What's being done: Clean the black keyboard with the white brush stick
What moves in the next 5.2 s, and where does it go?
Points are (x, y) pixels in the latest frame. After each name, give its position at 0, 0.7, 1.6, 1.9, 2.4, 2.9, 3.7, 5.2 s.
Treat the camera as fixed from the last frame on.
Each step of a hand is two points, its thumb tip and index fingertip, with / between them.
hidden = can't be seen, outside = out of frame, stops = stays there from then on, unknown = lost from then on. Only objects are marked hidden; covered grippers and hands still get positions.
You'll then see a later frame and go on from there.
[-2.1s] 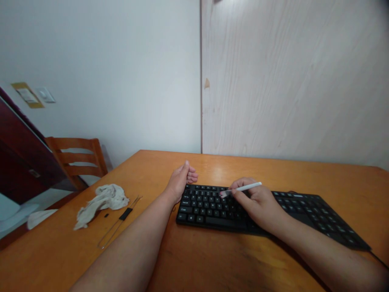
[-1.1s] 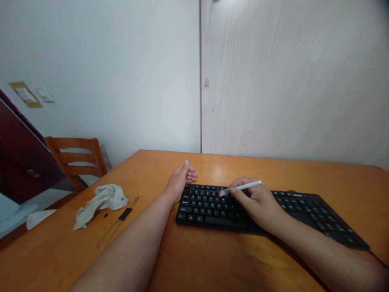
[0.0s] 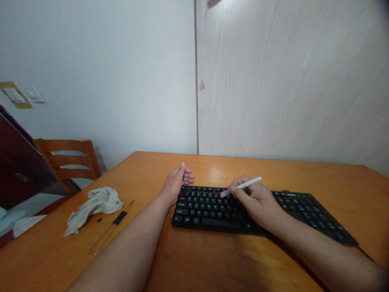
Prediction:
white brush stick: (242, 187) (242, 186) (244, 185) (243, 186) (245, 184) (247, 185) (249, 184) (249, 181)
right hand: (234, 187)/(232, 193) (234, 187)/(233, 192) (235, 186)/(234, 193) (234, 187)/(234, 194) (237, 185)/(236, 192) (239, 185)/(238, 192) (240, 184)/(238, 191) (244, 183)/(242, 188)

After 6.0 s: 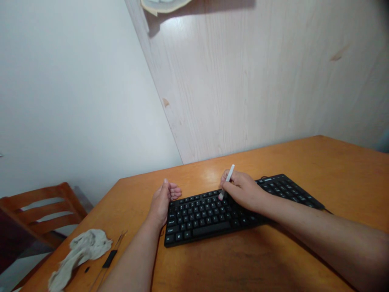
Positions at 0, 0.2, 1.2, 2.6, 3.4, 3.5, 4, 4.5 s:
white brush stick: (227, 180) (231, 174) (231, 177) (232, 166) (233, 174) (235, 170) (234, 173) (233, 176)
left hand: (167, 180)/(176, 187) (166, 180)/(176, 187) (167, 180)/(176, 187) (222, 209)/(215, 197) (228, 246)/(216, 189) (228, 246)/(215, 189) (229, 246)/(215, 198) (229, 246)/(214, 197)
right hand: (225, 183)/(224, 188) (226, 178)/(227, 186) (227, 179)/(228, 185) (224, 176)/(227, 176) (231, 186)/(231, 186) stops

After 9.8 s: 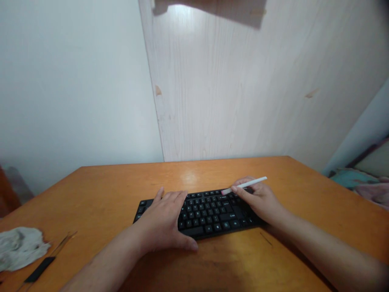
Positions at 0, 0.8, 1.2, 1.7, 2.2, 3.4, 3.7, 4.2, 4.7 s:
white brush stick: (245, 185) (242, 189) (245, 188) (242, 191) (241, 191) (244, 192) (238, 210) (237, 210) (250, 183)
left hand: (196, 251)/(190, 195) (197, 252)/(191, 194) (197, 251)/(190, 194) (197, 251)/(190, 194) (198, 251)/(190, 194) (203, 219)/(200, 194) (219, 225)/(222, 221) (219, 222)/(210, 240) (202, 204)/(194, 220)
right hand: (234, 189)/(231, 194) (230, 192)/(228, 196) (234, 190)/(232, 196) (231, 193)/(229, 198) (230, 194)/(228, 198) (234, 196)/(233, 197) (229, 219)/(225, 217) (230, 217)/(225, 217) (241, 183)/(240, 186)

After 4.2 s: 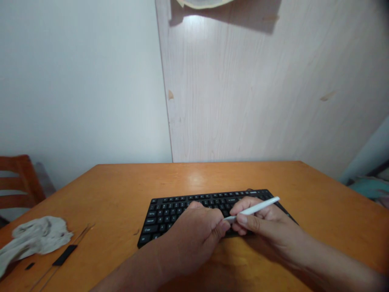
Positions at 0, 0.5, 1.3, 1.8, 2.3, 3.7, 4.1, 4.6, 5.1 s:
white brush stick: (248, 212) (260, 187) (258, 191) (259, 192) (261, 191) (262, 190) (264, 189) (262, 189) (266, 186)
left hand: (229, 223)/(220, 240) (213, 205)/(204, 220) (212, 241)/(202, 194) (213, 247)/(202, 194) stops
right hand: (240, 218)/(235, 218) (251, 185)/(250, 189) (247, 194)/(248, 198) (247, 194)/(249, 199) (249, 193)/(250, 199) (251, 191)/(253, 197) (252, 191)/(255, 197) (252, 190)/(254, 196) (256, 188)/(258, 193)

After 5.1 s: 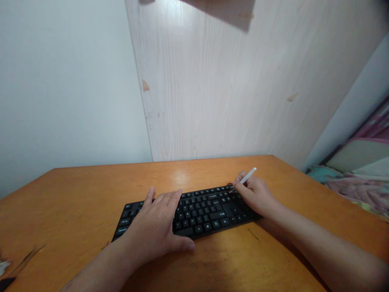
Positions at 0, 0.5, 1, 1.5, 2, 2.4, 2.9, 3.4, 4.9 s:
white brush stick: (244, 180) (245, 180) (244, 180) (247, 177) (234, 201) (236, 211) (242, 184) (238, 190) (239, 184)
left hand: (193, 247)/(183, 194) (193, 248)/(183, 194) (193, 247)/(182, 194) (193, 247)/(184, 195) (210, 232)/(207, 206) (214, 232)/(208, 242) (193, 221)/(188, 197) (195, 239)/(181, 192) (196, 243)/(184, 195)
right hand: (235, 183)/(237, 188) (237, 183)/(238, 189) (235, 182)/(236, 188) (234, 179)/(238, 182) (224, 202)/(227, 207) (225, 215)/(226, 221) (230, 186)/(234, 190) (229, 194)/(232, 198) (228, 184)/(233, 190)

